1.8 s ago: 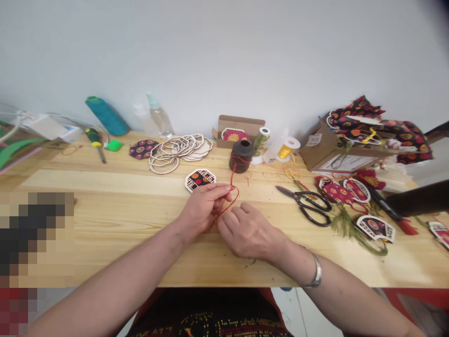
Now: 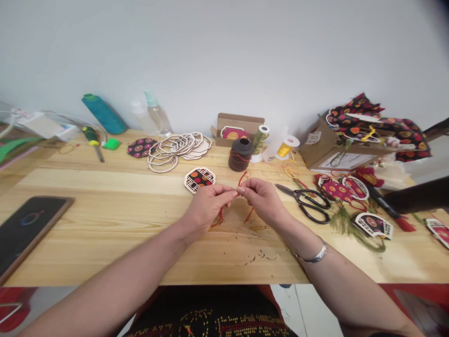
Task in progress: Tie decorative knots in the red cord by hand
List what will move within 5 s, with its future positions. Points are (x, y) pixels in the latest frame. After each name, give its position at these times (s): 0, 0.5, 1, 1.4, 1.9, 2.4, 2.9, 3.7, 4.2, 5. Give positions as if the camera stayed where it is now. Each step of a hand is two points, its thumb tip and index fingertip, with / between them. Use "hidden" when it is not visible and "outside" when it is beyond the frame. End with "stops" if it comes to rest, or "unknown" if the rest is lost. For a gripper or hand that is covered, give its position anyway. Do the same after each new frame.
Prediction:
left hand: (239, 193)/(240, 196) (240, 192)/(240, 197) (243, 197)/(244, 200) (243, 206)/(248, 208) (235, 190)/(235, 182) (240, 192)/(244, 191) (241, 193)/(243, 194) (236, 189)/(238, 192) (234, 187)/(234, 188) (236, 187)/(236, 192)
right hand: (237, 187)/(241, 193) (241, 185)/(243, 192) (244, 181)/(246, 188) (244, 179)/(247, 188) (240, 183)/(245, 191) (239, 185)/(243, 191) (237, 187)/(241, 193) (241, 183)/(238, 193) (232, 202)/(234, 202) (236, 186)/(232, 188)

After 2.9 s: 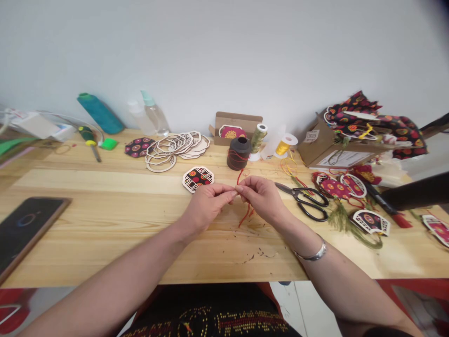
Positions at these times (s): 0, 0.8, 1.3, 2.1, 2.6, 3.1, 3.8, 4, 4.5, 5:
left hand: (239, 192)/(242, 193) (234, 188)/(236, 191) (232, 185)/(233, 187) (234, 186)/(234, 191) (238, 191)/(234, 199) (239, 189)/(237, 195) (241, 200)/(242, 202) (239, 202)/(242, 203) (241, 193)/(243, 185) (239, 193)/(241, 194)
right hand: (235, 186)/(239, 192) (239, 182)/(237, 191) (231, 201)/(232, 201) (234, 184)/(230, 187) (236, 186)/(239, 191) (240, 183)/(244, 192) (242, 181)/(244, 190) (241, 181)/(245, 191) (237, 186)/(240, 193) (236, 188)/(240, 192)

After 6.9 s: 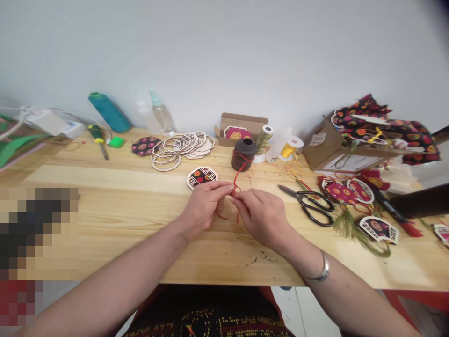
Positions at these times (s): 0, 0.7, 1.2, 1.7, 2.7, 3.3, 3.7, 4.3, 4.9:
red cord: (235, 187) (238, 188) (241, 191) (242, 191) (241, 190) (245, 188) (245, 189) (244, 190) (244, 193)
left hand: (236, 186)/(237, 187) (238, 186)/(239, 188) (243, 192)/(243, 195) (243, 192)/(242, 197) (240, 189)/(241, 196) (246, 201)/(246, 206) (239, 195)/(239, 199) (242, 194)/(246, 193) (242, 197)/(246, 195)
right hand: (236, 200)/(238, 201) (245, 183)/(241, 186) (241, 185)/(245, 192) (242, 185)/(246, 193) (245, 185)/(248, 192) (247, 182)/(249, 190) (245, 182)/(250, 191) (242, 188)/(247, 195) (240, 192)/(246, 198)

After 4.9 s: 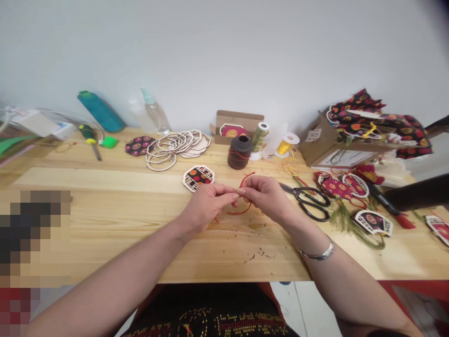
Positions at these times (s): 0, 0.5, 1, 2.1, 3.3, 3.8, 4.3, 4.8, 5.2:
red cord: (241, 191) (236, 188) (232, 187) (239, 192) (234, 183) (235, 187) (238, 187) (242, 187) (243, 189)
left hand: (239, 195)/(243, 193) (236, 189)/(239, 191) (234, 185)/(235, 186) (240, 193)/(242, 194) (234, 184)/(237, 185) (237, 189)/(239, 191) (238, 187)/(237, 195) (244, 199)/(244, 203) (241, 200)/(244, 207)
right hand: (237, 189)/(243, 196) (240, 185)/(236, 190) (233, 198)/(236, 200) (250, 171)/(250, 180) (237, 179)/(233, 190) (233, 186)/(237, 190) (239, 182)/(243, 191) (244, 178)/(246, 188) (242, 176)/(245, 188)

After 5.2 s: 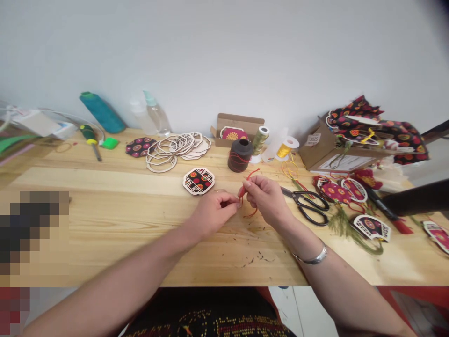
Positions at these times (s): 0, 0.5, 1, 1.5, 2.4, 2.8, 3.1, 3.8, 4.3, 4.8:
red cord: (243, 192) (245, 193) (244, 191) (242, 190) (239, 192) (239, 192) (235, 189) (230, 187) (234, 190) (240, 191)
left hand: (241, 204)/(243, 210) (244, 208)/(246, 212) (241, 208)/(247, 210) (237, 194)/(235, 179) (241, 195)/(241, 198) (239, 194)/(239, 196) (235, 189)/(236, 191) (231, 186)/(230, 189) (237, 191)/(238, 193) (240, 193)/(241, 195)
right hand: (243, 180)/(245, 192) (243, 180)/(244, 190) (243, 179)/(249, 191) (238, 184)/(245, 194) (236, 190)/(242, 196) (239, 186)/(239, 193) (242, 187)/(246, 196) (226, 219)/(230, 220) (235, 190)/(237, 190) (238, 187)/(243, 193)

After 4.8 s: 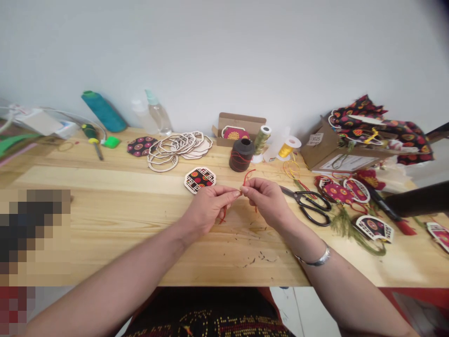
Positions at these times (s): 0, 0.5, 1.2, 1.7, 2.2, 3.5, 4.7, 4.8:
left hand: (242, 192)/(242, 195) (242, 194)/(242, 197) (240, 194)/(240, 198) (240, 191)/(242, 192) (243, 207)/(247, 207) (242, 195)/(243, 199) (236, 187)/(237, 189) (236, 187)/(237, 189)

